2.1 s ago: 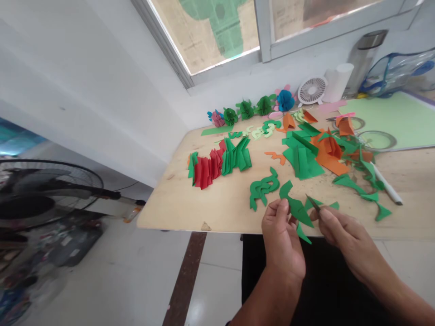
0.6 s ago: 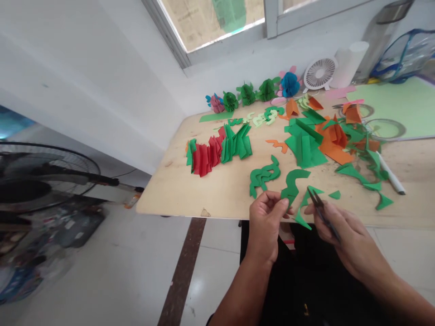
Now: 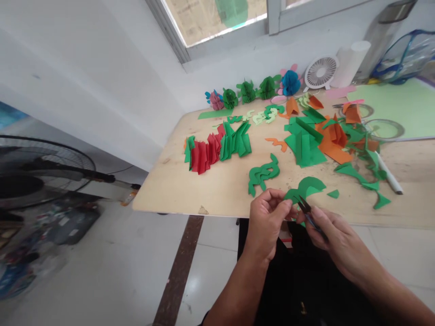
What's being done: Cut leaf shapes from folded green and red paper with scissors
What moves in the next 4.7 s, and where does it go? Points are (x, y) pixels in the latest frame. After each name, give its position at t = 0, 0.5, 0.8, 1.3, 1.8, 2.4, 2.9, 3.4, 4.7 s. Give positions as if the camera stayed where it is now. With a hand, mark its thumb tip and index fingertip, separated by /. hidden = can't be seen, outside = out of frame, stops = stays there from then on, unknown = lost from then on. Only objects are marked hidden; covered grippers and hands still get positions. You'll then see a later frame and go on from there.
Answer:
small dark scissors: (309, 215) (309, 213) (308, 212) (308, 212) (308, 212) (306, 209) (306, 206) (306, 201) (301, 199)
wavy green paper cutout: (302, 189) (304, 189) (304, 189) (304, 189) (304, 189) (303, 190) (303, 190) (298, 184) (293, 174)
left hand: (294, 200)/(288, 199) (295, 200)/(290, 200) (295, 200)/(289, 199) (295, 200)/(291, 200) (296, 200)/(290, 199) (295, 200)/(289, 199) (292, 198)/(288, 202) (289, 193)/(285, 196) (291, 190)/(290, 198)
right hand: (309, 207)/(311, 233) (309, 206)/(313, 232) (308, 206)/(316, 232) (308, 205)/(315, 234) (308, 206)/(318, 233) (307, 206)/(315, 233) (307, 203)/(304, 225) (310, 200)/(303, 220) (303, 200)/(312, 229)

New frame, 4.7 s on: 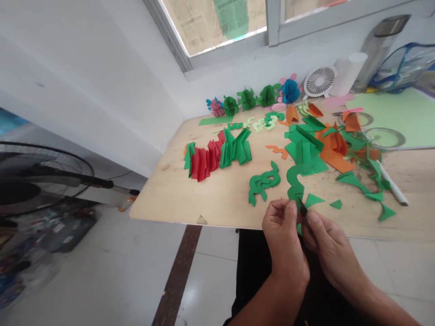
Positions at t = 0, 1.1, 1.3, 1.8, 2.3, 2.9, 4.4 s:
small dark scissors: (304, 211) (305, 213) (305, 213) (305, 211) (306, 211) (305, 213) (302, 221)
wavy green paper cutout: (295, 185) (294, 187) (296, 188) (297, 187) (297, 187) (293, 187) (259, 229)
left hand: (293, 202)/(292, 209) (293, 200)/(290, 207) (294, 201)/(291, 207) (295, 200)/(292, 207) (296, 200)/(293, 207) (291, 199)/(290, 205) (258, 238)/(256, 246)
right hand: (306, 212)/(316, 243) (306, 214)/(315, 240) (308, 214)/(307, 236) (308, 213)/(315, 239) (307, 212)/(317, 238) (309, 215)/(318, 240) (293, 220)/(283, 225)

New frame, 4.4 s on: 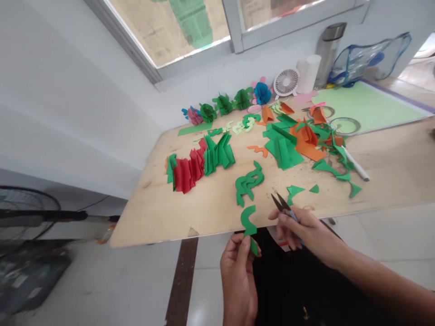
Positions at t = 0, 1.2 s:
small dark scissors: (286, 211) (306, 181)
wavy green paper cutout: (249, 227) (217, 204)
left hand: (249, 236)/(248, 244) (209, 209)/(206, 203)
right hand: (278, 212)/(271, 219) (293, 185)/(290, 189)

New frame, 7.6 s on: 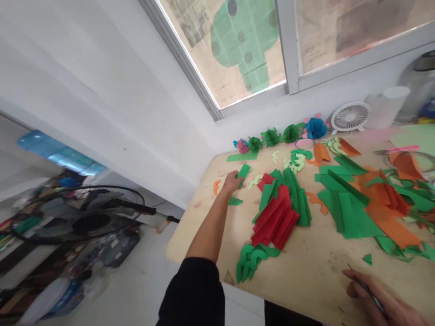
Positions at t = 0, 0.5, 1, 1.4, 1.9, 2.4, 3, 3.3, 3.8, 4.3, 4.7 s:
small dark scissors: hidden hidden hidden (374, 286) (372, 284) (363, 302) outside outside outside outside outside
folded green paper strip: (243, 172) (240, 176) (237, 181) (228, 218) (260, 278) (292, 304) outside outside outside (319, 312) (316, 308)
pile of wavy green cutouts: (253, 260) (253, 260) (253, 260) (253, 260) (251, 253) (238, 248) stops

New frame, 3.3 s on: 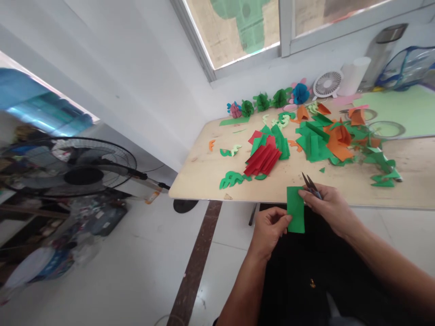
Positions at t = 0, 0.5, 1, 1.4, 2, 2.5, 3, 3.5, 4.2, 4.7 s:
small dark scissors: (313, 188) (322, 194) (318, 200) (314, 199) (306, 193) (300, 189) (302, 190) (301, 187) stops
folded green paper strip: (296, 209) (289, 201) (286, 182) (285, 180) (280, 179) (277, 176) stops
left hand: (293, 215)/(290, 220) (304, 207)/(303, 210) (301, 186)/(299, 185) (300, 184)/(300, 184) (294, 181)/(295, 184) (290, 176)/(292, 179) (292, 179)/(293, 182) stops
right hand: (296, 192)/(301, 199) (306, 196)/(309, 205) (318, 193)/(311, 207) (315, 189)/(308, 205) (305, 184)/(305, 206) (301, 181)/(302, 202) (302, 183)/(297, 200) (300, 183)/(304, 202) stops

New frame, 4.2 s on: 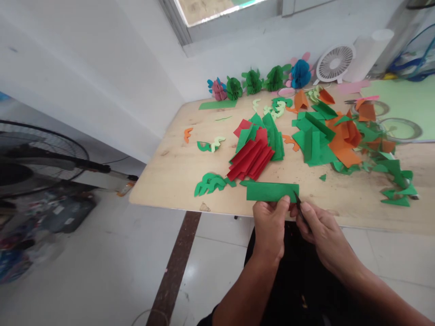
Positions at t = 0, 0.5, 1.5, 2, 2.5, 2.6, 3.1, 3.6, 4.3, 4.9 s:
right hand: (299, 202)/(300, 224) (302, 203)/(302, 227) (304, 207)/(308, 234) (304, 206)/(310, 237) (303, 205)/(308, 231) (303, 205)/(308, 231) (302, 202)/(307, 229) (302, 203)/(299, 224) stops

